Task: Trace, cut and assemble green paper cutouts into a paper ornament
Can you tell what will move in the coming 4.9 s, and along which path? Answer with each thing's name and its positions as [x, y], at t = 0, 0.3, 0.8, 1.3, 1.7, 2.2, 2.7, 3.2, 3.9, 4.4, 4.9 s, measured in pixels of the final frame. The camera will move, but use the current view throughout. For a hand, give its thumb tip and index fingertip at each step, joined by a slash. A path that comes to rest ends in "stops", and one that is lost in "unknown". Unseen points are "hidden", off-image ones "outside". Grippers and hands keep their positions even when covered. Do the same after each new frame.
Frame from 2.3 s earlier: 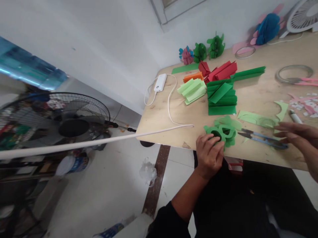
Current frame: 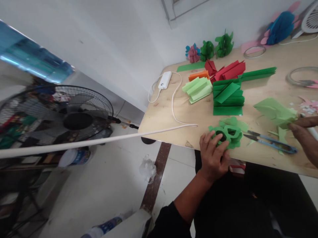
light green paper sheet with curved cuts: [275, 112] [270, 117] [252, 128] [249, 130] [254, 132] [269, 134] [275, 140] [275, 156] [277, 159] stops
left hand: [226, 151]/[229, 144] [226, 150]/[229, 143] [225, 149]/[227, 141] [221, 142]/[222, 131] [251, 137]/[248, 127] [261, 133]/[259, 138] [276, 152]/[270, 140] [291, 178]/[276, 151] [267, 162]/[273, 163] [248, 146]/[273, 162] [251, 146]/[269, 162]
right hand: [290, 127]/[296, 125] [284, 132]/[289, 129] [267, 139]/[271, 138] [268, 142]/[270, 141] [274, 141]/[277, 142] [279, 142]/[281, 141] [291, 150]/[293, 149] [302, 168]/[299, 167] [308, 178]/[295, 177] [302, 175]/[299, 176] [308, 177]/[300, 177]

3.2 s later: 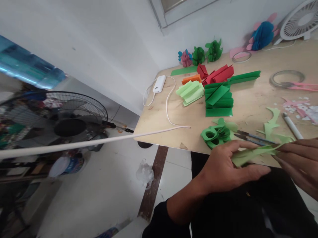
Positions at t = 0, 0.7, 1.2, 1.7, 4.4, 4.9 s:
light green paper sheet with curved cuts: [256, 153] [258, 156] [259, 155] [259, 155] [254, 163] [251, 160]
left hand: [271, 172]/[260, 148] [252, 158]/[259, 159] [235, 145]/[259, 158] [237, 145]/[255, 159] [249, 158]/[250, 158] [247, 161]/[244, 154]
right hand: [282, 163]/[279, 162] [289, 172]/[277, 171] [285, 169]/[281, 170] [290, 171]/[283, 171] [253, 152]/[252, 148] [251, 152]/[251, 147]

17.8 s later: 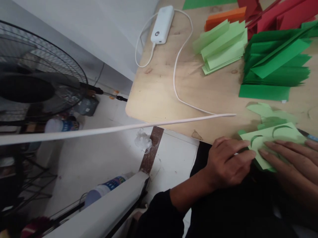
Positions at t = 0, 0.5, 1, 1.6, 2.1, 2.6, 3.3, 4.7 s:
light green paper sheet with curved cuts: [270, 142] [271, 143] [271, 142] [267, 141] [268, 147] [269, 149] [274, 149] [274, 145]
left hand: [248, 160]/[254, 153] [249, 160]/[252, 153] [248, 165]/[256, 158] [259, 169]/[257, 158] [253, 169]/[257, 162] [253, 169]/[258, 162] [252, 167]/[259, 162] [252, 164]/[256, 160]
right hand: [278, 166]/[264, 155] [276, 166]/[266, 157] [275, 166]/[265, 156] [270, 163]/[262, 152] [276, 164]/[277, 153] [282, 166]/[291, 151] [289, 169]/[292, 147] [301, 163]/[298, 147]

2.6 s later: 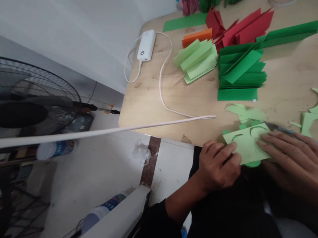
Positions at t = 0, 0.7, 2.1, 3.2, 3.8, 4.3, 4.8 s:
right hand: [264, 158]/[263, 143] [269, 160]/[267, 139] [274, 153]/[269, 139] [281, 156]/[278, 151] [278, 155]/[275, 142] [279, 154]/[273, 144] [281, 154]/[278, 142]

